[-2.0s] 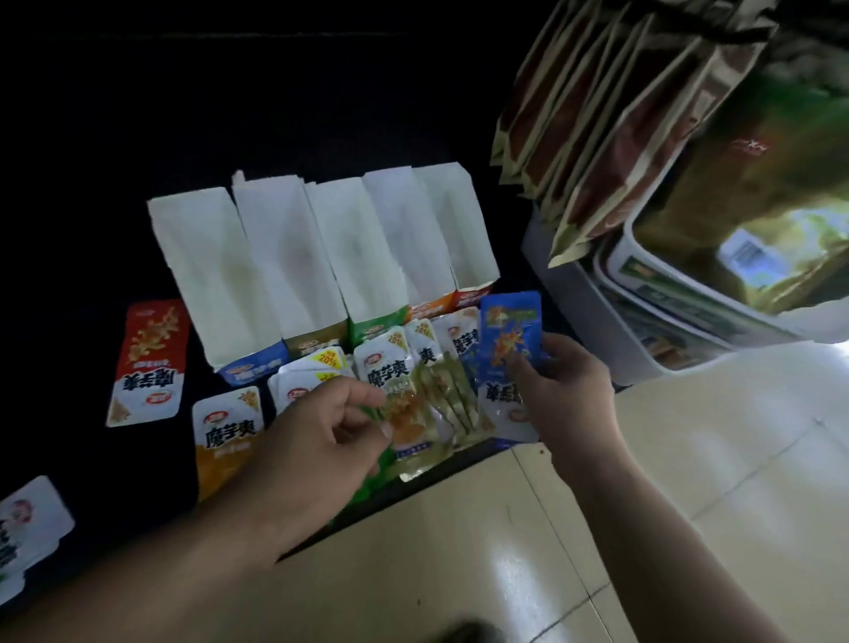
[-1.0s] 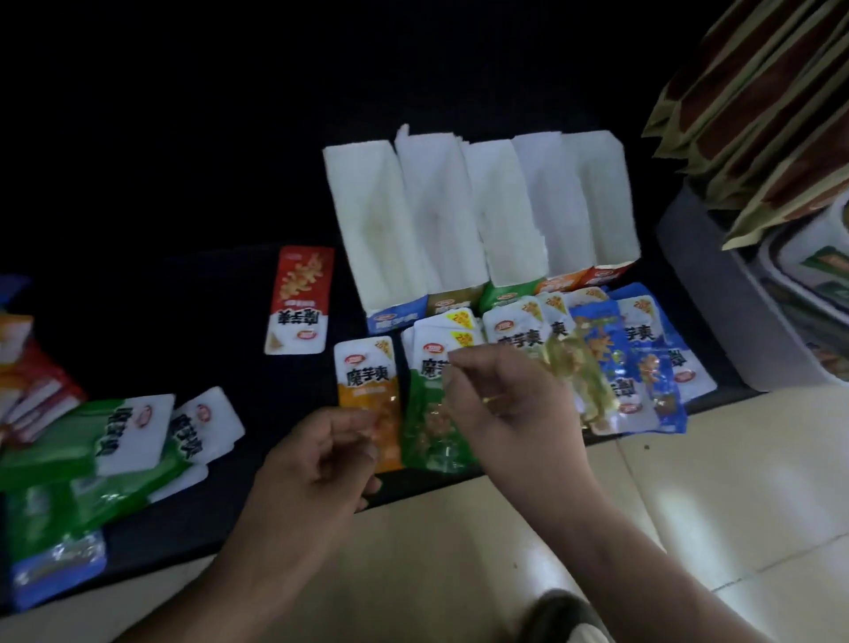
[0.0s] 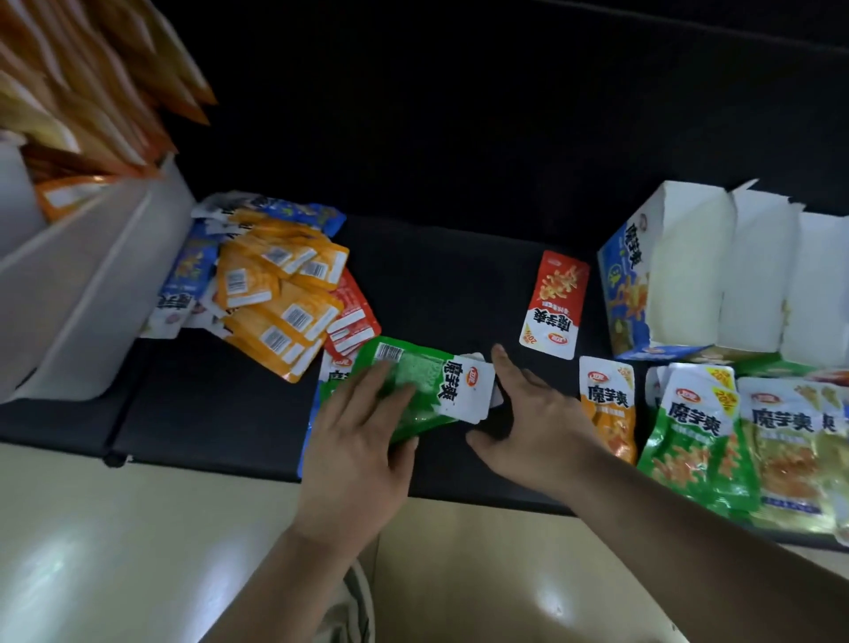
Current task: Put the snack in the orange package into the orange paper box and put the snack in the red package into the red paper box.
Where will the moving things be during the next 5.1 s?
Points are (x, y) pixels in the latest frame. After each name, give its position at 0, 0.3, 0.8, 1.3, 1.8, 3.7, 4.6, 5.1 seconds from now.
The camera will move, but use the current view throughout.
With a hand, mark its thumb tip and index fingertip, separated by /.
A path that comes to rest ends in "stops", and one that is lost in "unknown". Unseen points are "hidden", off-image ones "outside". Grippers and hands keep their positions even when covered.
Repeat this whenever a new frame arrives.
bunch of green snack packets: (414, 387) (432, 382) (429, 335) (480, 344) (510, 381) (767, 512) (713, 432) (721, 432)
left hand: (409, 438)/(407, 387) (414, 418)/(416, 359) (386, 338)/(401, 320) (446, 376)/(435, 361) (418, 425)/(408, 355) (712, 504)/(742, 464) (590, 499)/(609, 446) (601, 496)/(624, 449)
right hand: (466, 422)/(498, 330) (473, 430)/(526, 324) (501, 363)/(505, 344) (483, 325)/(475, 325) (513, 374)/(512, 351) (714, 549)/(706, 491) (649, 443)/(656, 425) (651, 422)/(642, 406)

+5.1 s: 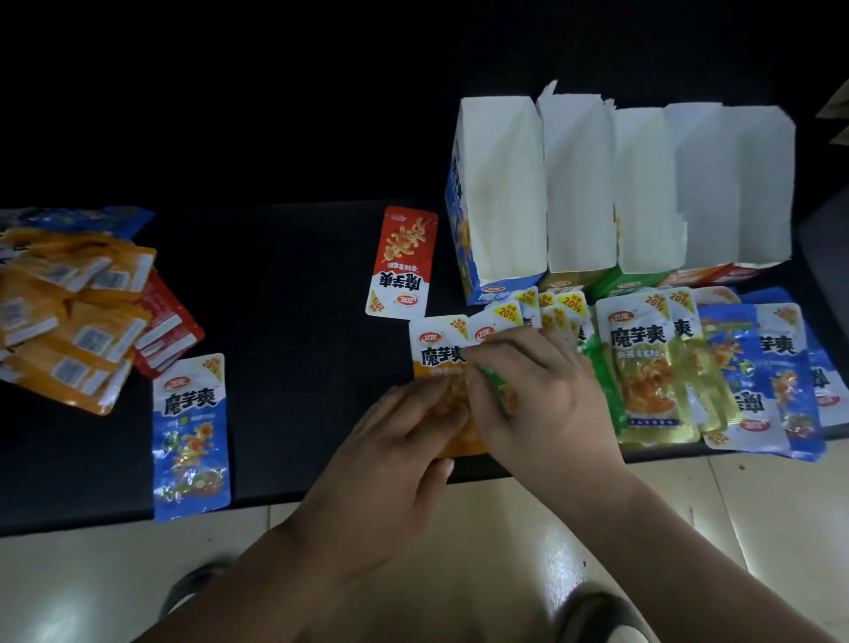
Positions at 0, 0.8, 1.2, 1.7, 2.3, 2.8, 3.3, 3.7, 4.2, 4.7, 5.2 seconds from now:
blue snack packet: (191, 435) (231, 405) (273, 403) (284, 403) (255, 387) (364, 361) (392, 355) (408, 371) (439, 402) (508, 396) (480, 442)
red snack packet: (402, 261) (328, 288) (296, 320) (300, 320) (279, 319) (283, 318) (314, 357) (307, 388) (369, 277) (389, 263) (389, 263)
left hand: (448, 460)/(469, 404) (265, 461)/(259, 419) (233, 443)/(213, 409) (238, 423)/(203, 392) (227, 410)/(219, 402) (300, 399)/(312, 377) (317, 411)/(315, 406) (317, 409)/(284, 361) (361, 301)/(358, 265) (463, 394)/(486, 383) (463, 429)/(490, 424)
right hand: (479, 370)/(471, 355) (269, 366)/(288, 306) (283, 393)/(256, 344) (304, 388)/(266, 343) (241, 357)/(238, 336) (350, 358)/(356, 346) (385, 344)/(393, 327) (403, 369)/(410, 342) (446, 404)/(450, 380) (523, 405)/(530, 376) (495, 438)/(492, 403)

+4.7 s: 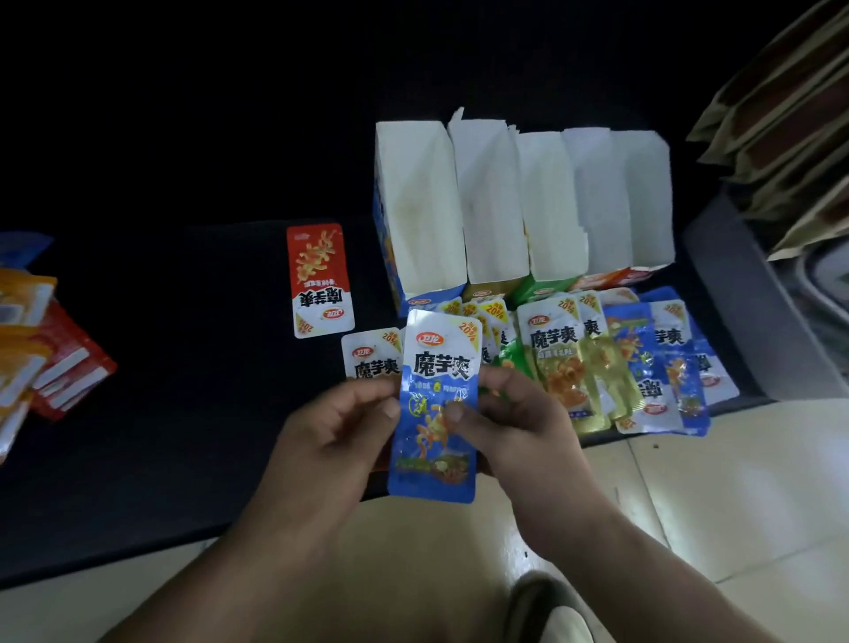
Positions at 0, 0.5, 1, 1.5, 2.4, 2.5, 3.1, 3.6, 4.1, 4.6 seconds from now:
blue snack packet: (436, 406) (414, 452) (650, 368) (644, 362) stops
bunch of orange snack packets: outside outside outside outside outside outside (76, 319) (97, 331) (128, 357) (141, 356)
orange snack packet: outside outside outside outside outside outside outside outside outside (44, 430)
bunch of orange snack packets: outside outside outside outside outside outside (20, 447) (39, 484) stops
left hand: (391, 408)/(412, 395) (395, 441)/(419, 434) (527, 437)/(546, 415) (535, 457)/(563, 451) (9, 438)/(24, 415) outside (60, 464)/(28, 404) (4, 328)/outside outside (97, 478)/(48, 424)
right hand: (448, 413)/(453, 385) (423, 447)/(419, 414) (668, 367)/(685, 360) (674, 379)/(672, 369) (103, 395)/(122, 351) (70, 402)/(106, 340) (28, 403)/(69, 312) (15, 426)/(71, 313) (82, 421)/(116, 311) (97, 371)/(139, 339)

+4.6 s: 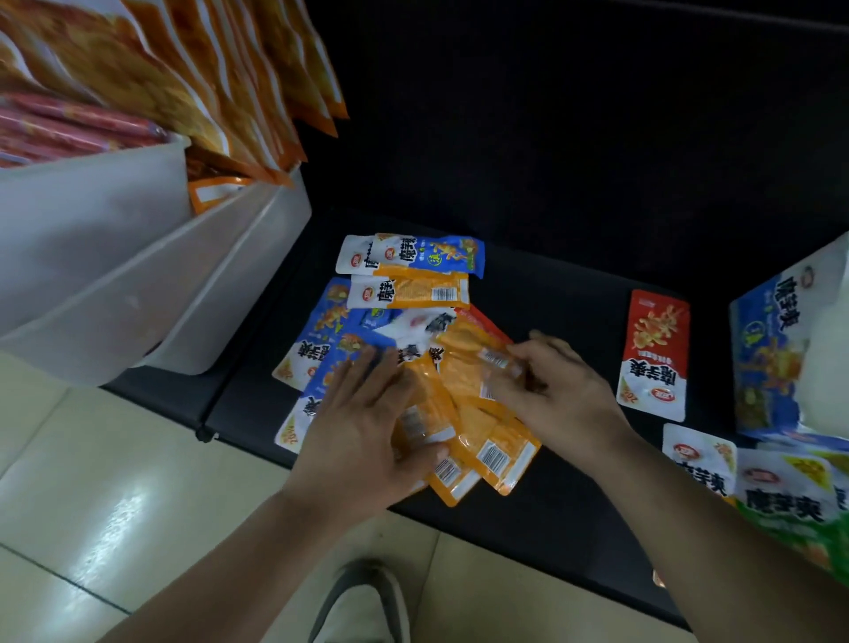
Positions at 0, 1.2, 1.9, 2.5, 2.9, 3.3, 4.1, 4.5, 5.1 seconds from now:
bunch of orange snack packets: (467, 351) (556, 350) (544, 393) (542, 389) (606, 436) (719, 522) (676, 501) stops
orange snack packet: (422, 391) (426, 372) (497, 382) (694, 517) (692, 539) hidden hidden hidden hidden
bunch of orange snack packets: (475, 451) (475, 451) (475, 451) (475, 451) (475, 451) (475, 451) (445, 448) (447, 444) (438, 458)
left hand: (441, 449)/(412, 383) (458, 424)/(425, 415) (476, 419)/(474, 437) (563, 411)/(513, 339) (608, 450)/(593, 377) (702, 532)/(698, 483) (432, 481)/(436, 438) (438, 487)/(448, 443) (444, 460)/(422, 391)
right hand: (486, 368)/(499, 347) (565, 354)/(589, 327) (561, 398)/(547, 380) (698, 504)/(724, 488) (711, 523)/(725, 522) (728, 523)/(711, 497) (472, 456)/(488, 413) (463, 459)/(488, 406) (498, 445)/(492, 398)

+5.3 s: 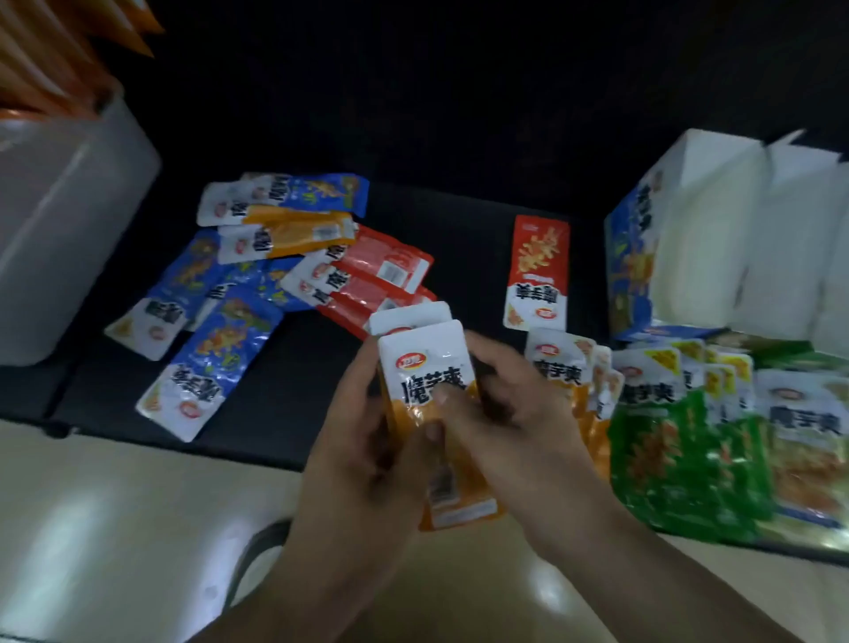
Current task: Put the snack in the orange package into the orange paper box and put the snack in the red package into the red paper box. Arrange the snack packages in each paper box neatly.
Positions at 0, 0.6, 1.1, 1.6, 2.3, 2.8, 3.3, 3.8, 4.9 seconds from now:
bunch of orange snack packets: (435, 418) (568, 391) (596, 403) stops
bunch of red snack packets: (365, 278) (365, 278) (408, 303) (484, 261) stops
pair of orange snack packets: (284, 233) (284, 233) (284, 233) (284, 233) (284, 233) (284, 233) (312, 225) (332, 286) (327, 287)
blue snack packet: (308, 192) (308, 192) (308, 192) (308, 192) (308, 192) (308, 192) (315, 185) (348, 243) (354, 223)
bunch of blue snack packets: (206, 331) (206, 331) (206, 331) (206, 331) (238, 307) (268, 319) (261, 352) stops
left hand: (432, 428)/(407, 330) (491, 382)/(482, 320) (441, 384)/(442, 332) (446, 320)/(462, 249) (266, 382)/(220, 320) (287, 345)/(259, 286) (304, 247)/(264, 193) (327, 320)/(294, 225) (298, 350)/(297, 326)
right hand: (439, 386)/(447, 328) (598, 399)/(598, 371) (491, 378)/(463, 336) (463, 370)/(446, 306) (322, 358)/(316, 304) (300, 338)/(312, 292) (345, 274)/(353, 245) (349, 302)/(360, 242) (396, 218)/(399, 218)

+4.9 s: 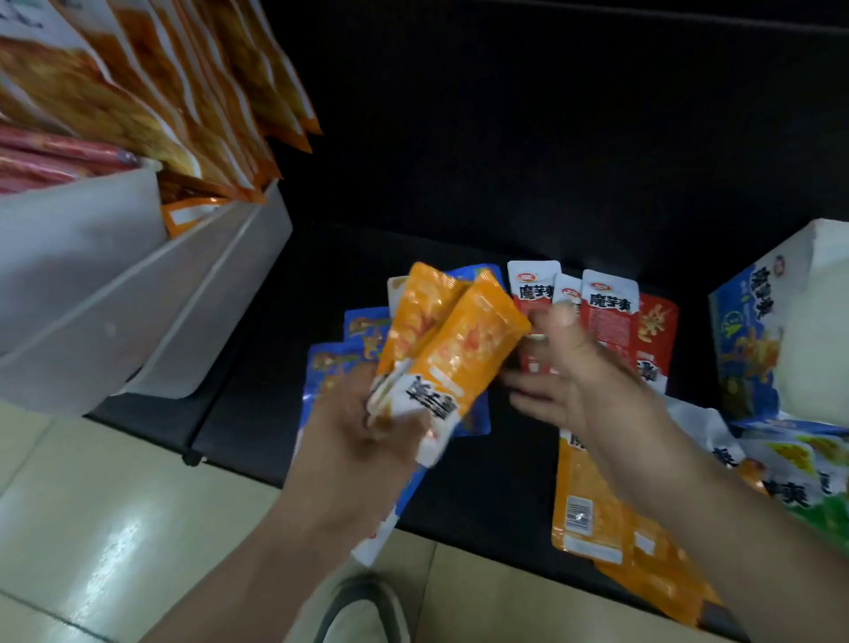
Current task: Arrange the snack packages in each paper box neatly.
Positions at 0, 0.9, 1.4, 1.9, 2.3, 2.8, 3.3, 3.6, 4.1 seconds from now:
pair of orange snack packets: (444, 355) (700, 515) (667, 482) (653, 476) stops
bunch of blue snack packets: (352, 378) (352, 378) (352, 378) (381, 400) (400, 393) (406, 391) (416, 404) (395, 412) (397, 423)
left hand: (418, 414)/(422, 394) (681, 535)/(712, 522) (616, 514)/(638, 491) (429, 492)/(430, 420) (403, 426)/(381, 377) (400, 405)/(375, 356) (415, 415)/(397, 381) (361, 424)/(347, 403) (378, 421)/(367, 409)
right hand: (547, 316)/(521, 299) (715, 517)/(722, 505) (697, 490)/(722, 464) (475, 463)/(472, 431) (409, 430)/(426, 363) (429, 422)/(437, 365) (436, 419)/(450, 372) (435, 414)/(451, 370) (440, 399)/(438, 366)

